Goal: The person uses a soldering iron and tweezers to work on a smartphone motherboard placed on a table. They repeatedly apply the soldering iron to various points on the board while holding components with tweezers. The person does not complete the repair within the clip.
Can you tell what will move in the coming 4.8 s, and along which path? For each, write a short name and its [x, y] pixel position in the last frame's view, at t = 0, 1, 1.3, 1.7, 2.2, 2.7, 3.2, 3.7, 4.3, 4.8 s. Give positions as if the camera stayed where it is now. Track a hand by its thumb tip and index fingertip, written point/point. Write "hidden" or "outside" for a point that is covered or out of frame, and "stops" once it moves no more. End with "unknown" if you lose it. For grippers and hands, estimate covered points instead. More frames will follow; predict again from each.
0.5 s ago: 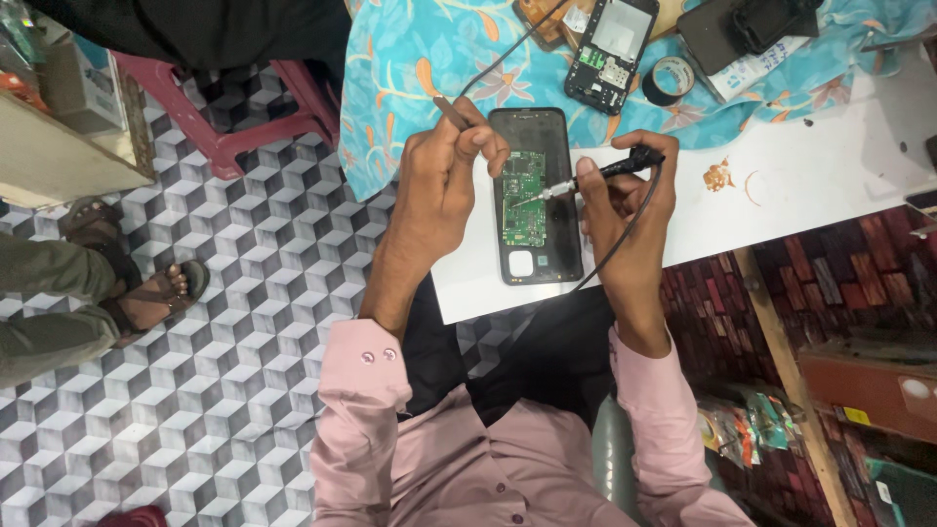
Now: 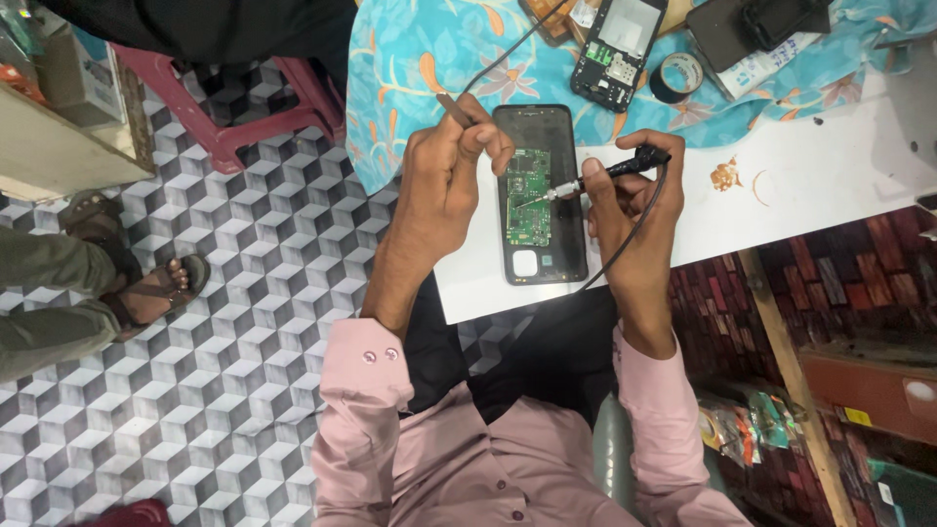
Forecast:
black corded soldering iron: [603, 174] [606, 173] [594, 167] [593, 167] [606, 175] [606, 178] [607, 173] [611, 169] [624, 169] [627, 165]
metal tweezers: [474, 132] [476, 131] [477, 131] [483, 132] [485, 131] [489, 138] [495, 130] [492, 137] [503, 141] [526, 218]
left hand: [486, 121]/[492, 147] [489, 121]/[492, 146] [488, 121]/[491, 147] [491, 119]/[495, 146] [496, 116]/[497, 146] [499, 118]/[501, 143] [503, 114]/[503, 127] [498, 122]/[497, 143] [510, 118]/[512, 143] [453, 160]/[495, 188]
right hand: [587, 162]/[622, 144] [582, 163]/[616, 132] [570, 160]/[601, 121] [568, 160]/[605, 123] [572, 167]/[628, 137] [578, 174]/[625, 150] [584, 168]/[632, 142] [585, 169]/[633, 135] [599, 163]/[650, 134] [597, 165]/[652, 133]

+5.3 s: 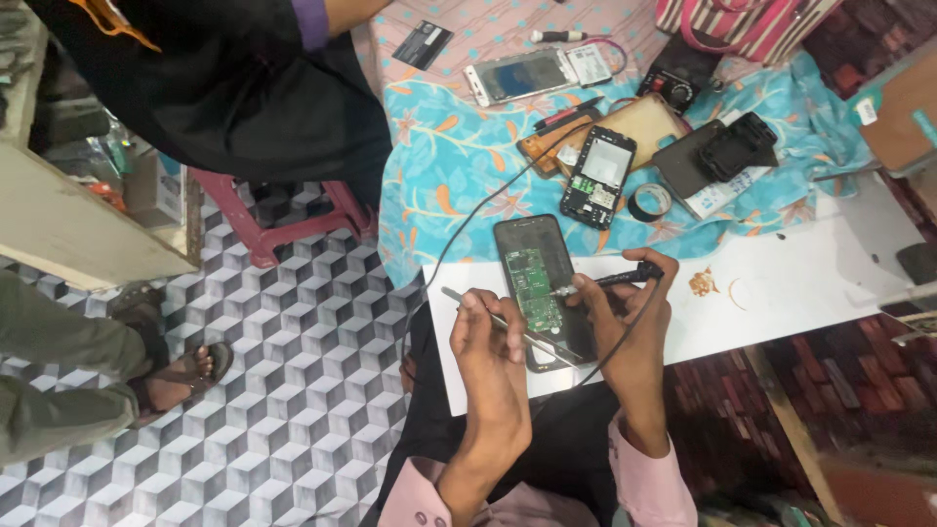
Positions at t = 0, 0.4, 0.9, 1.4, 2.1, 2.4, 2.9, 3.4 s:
black corded soldering iron: [606, 281] [606, 281] [599, 290] [603, 284] [599, 283] [598, 281] [590, 283] [584, 288]
metal tweezers: [505, 325] [502, 223] [498, 244] [475, 244] [492, 247] [490, 248] stops
left hand: [467, 291]/[497, 310] [497, 198]/[503, 187] [494, 210]/[505, 217] [460, 222]/[469, 223] [491, 228]/[497, 225] [494, 236]/[502, 239] [492, 248]/[494, 253] [494, 245]/[496, 255]
right hand: [579, 277]/[625, 253] [583, 276]/[628, 256] [577, 280]/[620, 263] [578, 278]/[624, 262] [573, 276]/[619, 262] [574, 275]/[617, 258] [570, 275]/[613, 260] [558, 279]/[607, 266]

